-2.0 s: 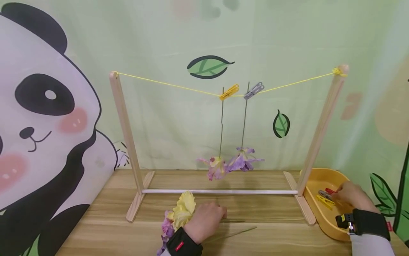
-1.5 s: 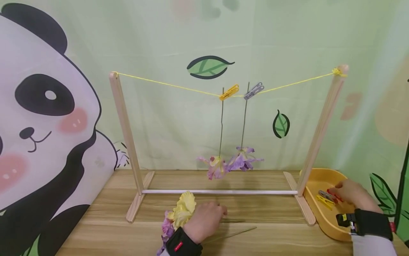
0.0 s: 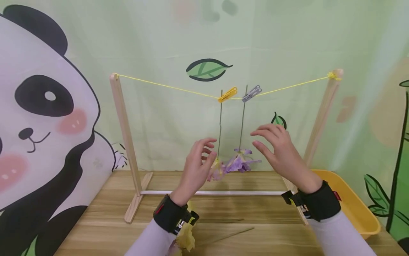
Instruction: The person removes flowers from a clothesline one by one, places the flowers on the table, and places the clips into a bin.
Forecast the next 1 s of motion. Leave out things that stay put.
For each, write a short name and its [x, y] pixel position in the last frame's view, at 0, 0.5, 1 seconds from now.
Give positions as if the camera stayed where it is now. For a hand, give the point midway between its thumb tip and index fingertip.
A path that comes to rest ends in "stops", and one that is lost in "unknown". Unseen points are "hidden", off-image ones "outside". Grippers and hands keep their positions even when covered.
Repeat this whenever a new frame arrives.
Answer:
left hand: [213, 145] [213, 125] [216, 117]
right hand: [247, 140] [238, 107] [226, 95]

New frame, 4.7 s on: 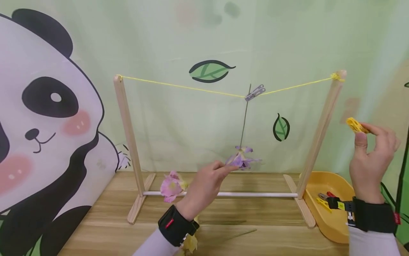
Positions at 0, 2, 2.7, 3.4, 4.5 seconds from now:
pink flower with stem: [174, 187] [181, 205] [181, 200] hidden hidden
yellow clothespin: [357, 127] [331, 195] hidden hidden hidden
left hand: [229, 168] [227, 209] [232, 194] [231, 150] unknown
right hand: [345, 128] [320, 186] [305, 163] [282, 141] unknown

